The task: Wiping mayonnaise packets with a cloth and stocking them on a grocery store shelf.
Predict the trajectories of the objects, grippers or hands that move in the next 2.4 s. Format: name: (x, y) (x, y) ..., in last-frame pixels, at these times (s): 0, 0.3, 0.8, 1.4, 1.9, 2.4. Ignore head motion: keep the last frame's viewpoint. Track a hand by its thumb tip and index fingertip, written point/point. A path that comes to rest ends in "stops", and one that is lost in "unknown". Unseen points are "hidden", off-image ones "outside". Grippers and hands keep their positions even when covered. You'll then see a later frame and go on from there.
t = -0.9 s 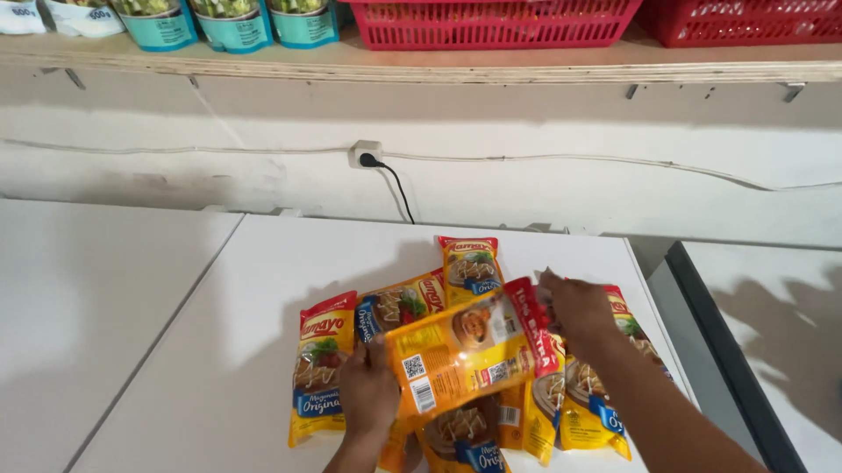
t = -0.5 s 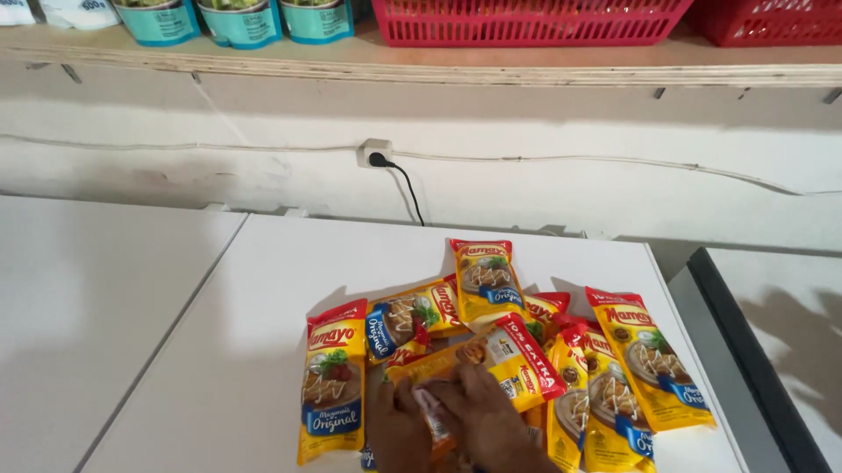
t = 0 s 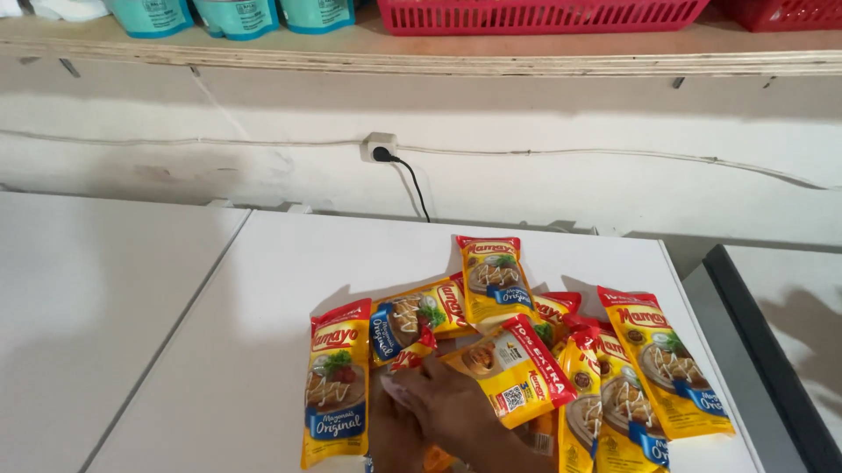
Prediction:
large yellow mayonnaise packet: (489, 384) (480, 404) (472, 391) (468, 393) (478, 391) (532, 370)
small pale wiping cloth: (396, 392) (460, 372) (551, 345) (543, 433) (512, 448) hidden
left hand: (400, 384)/(408, 386) (404, 385)/(412, 391) (397, 385)/(395, 388) (397, 372)/(386, 392) (491, 409)/(504, 367) (511, 336)/(533, 332)
right hand: (416, 385)/(406, 366) (490, 334)/(502, 330) (549, 367)/(549, 349) (542, 424)/(551, 423) (562, 442)/(561, 414) (598, 360)/(553, 370)

